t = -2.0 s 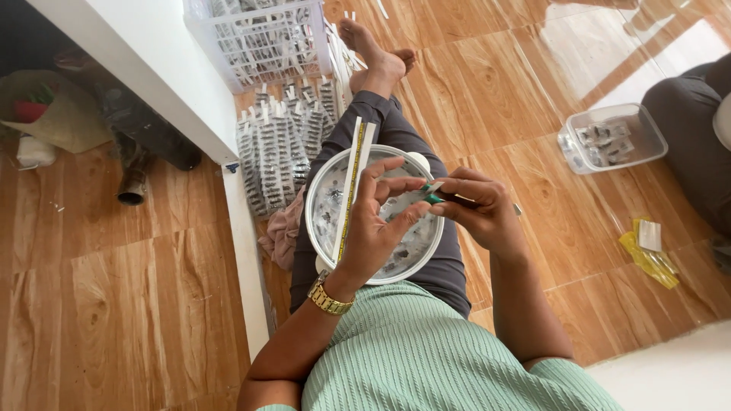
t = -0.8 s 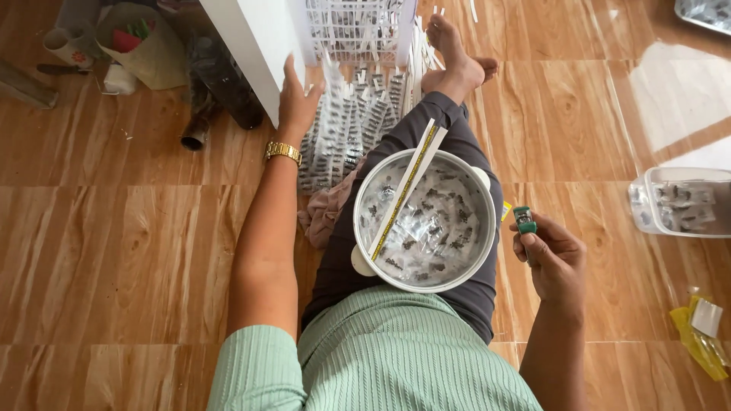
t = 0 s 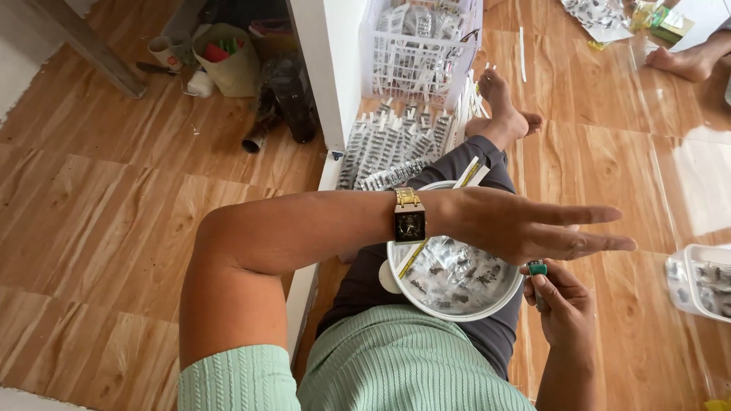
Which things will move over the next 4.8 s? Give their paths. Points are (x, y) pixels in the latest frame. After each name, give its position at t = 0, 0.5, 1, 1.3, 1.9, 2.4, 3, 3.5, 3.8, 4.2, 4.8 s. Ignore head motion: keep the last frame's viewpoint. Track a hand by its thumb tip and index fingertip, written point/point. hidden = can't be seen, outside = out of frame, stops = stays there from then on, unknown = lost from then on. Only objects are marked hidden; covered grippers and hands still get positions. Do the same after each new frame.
green and metal stapler: (537, 272) (538, 268) (539, 268) (542, 267) (564, 259) (563, 259) (558, 259) (478, 240) (482, 225) stops
white strip with stapled packets: (394, 175) (394, 175) (394, 175) (406, 166) (418, 158) (417, 148) (377, 154) stops
left hand: (552, 217)/(565, 222) (549, 203)/(569, 206) (511, 167)/(511, 177) (464, 140)/(472, 147) (409, 169)/(411, 144) (401, 164)/(417, 155) (415, 144)/(424, 138) (449, 112)/(458, 107) (455, 88)/(460, 84) (463, 103)/(467, 97) (459, 110)/(469, 105)
right hand: (539, 278)/(532, 262) (540, 279)/(533, 262) (541, 280)/(533, 265) (545, 277)/(540, 261) (565, 265)/(562, 255) (561, 267)/(568, 256) (529, 262)/(538, 250) (446, 236)/(447, 235) (454, 219)/(452, 230) (459, 227)/(455, 235) (464, 224)/(451, 230)

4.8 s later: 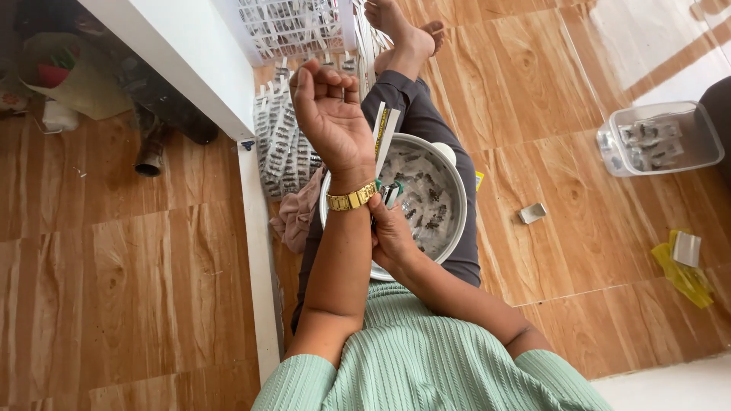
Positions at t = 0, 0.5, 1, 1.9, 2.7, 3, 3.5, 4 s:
green and metal stapler: (388, 193) (413, 169) (405, 155) (410, 154) (421, 148) (451, 128) (448, 130) (413, 177)
long white paper strip: hidden hidden (382, 139) (388, 148) (389, 157) (408, 141) (392, 141) (383, 140)
long white paper strip: (380, 137) (380, 137) (369, 147) (373, 155) (375, 167) (383, 176) stops
left hand: (303, 79)/(314, 68) (298, 117)/(303, 114) (371, 184)/(355, 155) (369, 183)/(363, 178) (364, 178)/(360, 170) (391, 195)/(393, 192) (381, 213)/(376, 198) (378, 214)/(386, 204)
right hand: (373, 197)/(366, 204) (380, 176)/(397, 182) (371, 167)/(389, 170) (379, 165)/(395, 164) (384, 156)/(401, 158) (408, 132)/(424, 138) (416, 141)/(433, 153) (403, 191)/(412, 171)

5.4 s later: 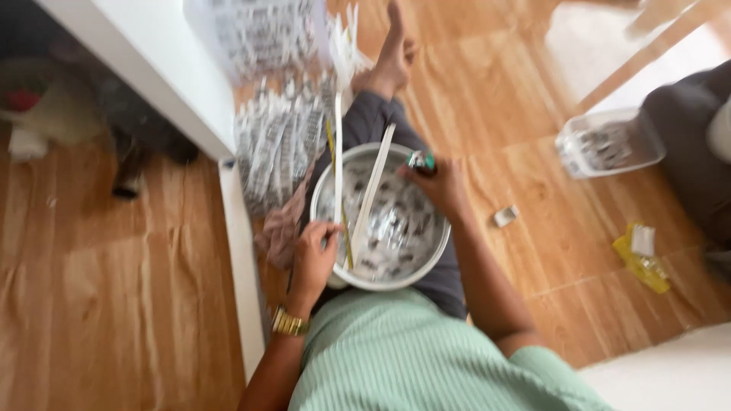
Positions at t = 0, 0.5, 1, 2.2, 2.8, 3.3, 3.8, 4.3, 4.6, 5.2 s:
green and metal stapler: (421, 164) hidden hidden outside (481, 198) (470, 211) (416, 210) (432, 190) (427, 202) (426, 190)
long white paper strip: (338, 160) (348, 166) (359, 163) (368, 165) (350, 171) (348, 172) (357, 174) (363, 175) (373, 175) (394, 155)
small clear packet with dark contents: hidden hidden hidden hidden hidden hidden hidden (406, 205) (391, 210) (382, 204)
left hand: (334, 236)/(341, 231) (342, 240)/(352, 233) (351, 236)/(361, 232) (358, 239)/(367, 232) (348, 239)/(354, 232) (345, 235)/(353, 228) (352, 231)/(364, 227) (370, 217)/(378, 213) (383, 210)/(382, 211) (387, 208)/(382, 204)

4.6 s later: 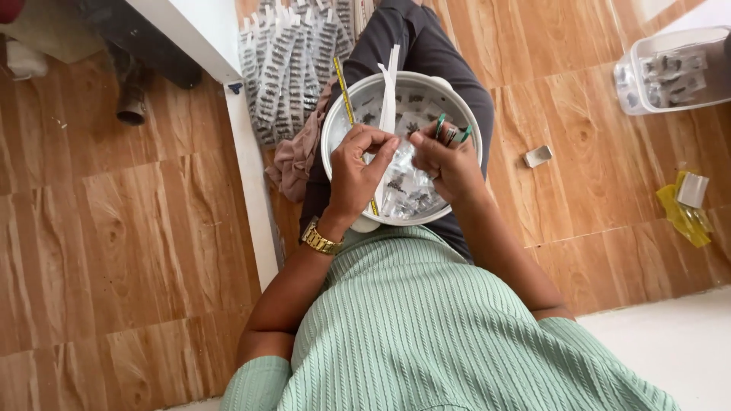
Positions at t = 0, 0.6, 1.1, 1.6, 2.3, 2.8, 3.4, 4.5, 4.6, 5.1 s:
green and metal stapler: (451, 134) (452, 118) (434, 139) (438, 116) (433, 122) (436, 117) (440, 121) (472, 111) (466, 122) (441, 148)
long white paper strip: (388, 97) (414, 70) (404, 90) (416, 48) (412, 50) (411, 48) (416, 51) (413, 77) (408, 85) (412, 84)
small clear packet with dark contents: (408, 142) (396, 134) (386, 150) (388, 136) (393, 148) (395, 145) (400, 145) (406, 153) stops
left hand: (397, 141)/(397, 143) (401, 139)/(396, 134) (386, 143)/(382, 128) (401, 151)/(380, 124) (393, 147)/(388, 137) (404, 147)/(398, 139) (404, 145)/(400, 139) (402, 149)/(399, 148) stops
right hand: (413, 136)/(421, 139) (402, 134)/(411, 128) (393, 142)/(402, 142) (393, 121)/(407, 127) (393, 132)/(406, 137) (396, 128)/(409, 132) (401, 130)/(414, 133) (442, 101)/(435, 106) (461, 95)/(436, 104) (436, 166)/(432, 136)

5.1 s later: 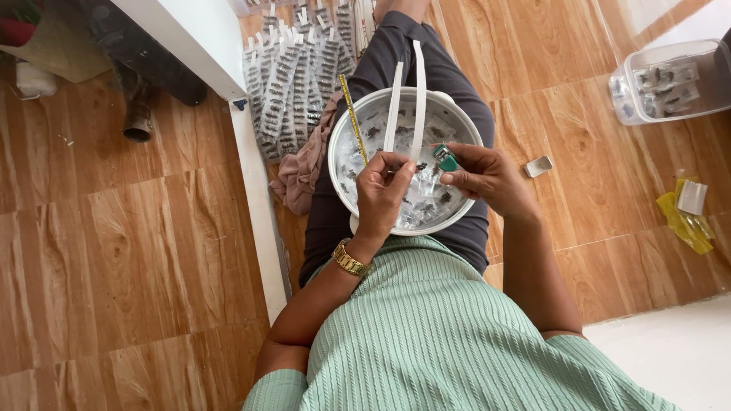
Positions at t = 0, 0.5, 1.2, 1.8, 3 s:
green and metal stapler: (449, 161) (448, 171) (454, 162) (463, 141) (461, 162)
long white paper strip: (420, 100) (430, 104) (443, 107) (442, 104) (430, 122)
small clear packet with dark contents: (418, 167) (428, 174) (431, 179) (430, 178) (425, 177)
left hand: (412, 165)/(411, 165) (425, 172)/(422, 173) (427, 176)/(426, 177) (422, 175)/(419, 176) (418, 170)/(416, 173)
right hand: (444, 179)/(439, 149) (441, 189)/(440, 160) (447, 181)/(447, 160) (428, 156)/(441, 159) (467, 159)/(455, 172)

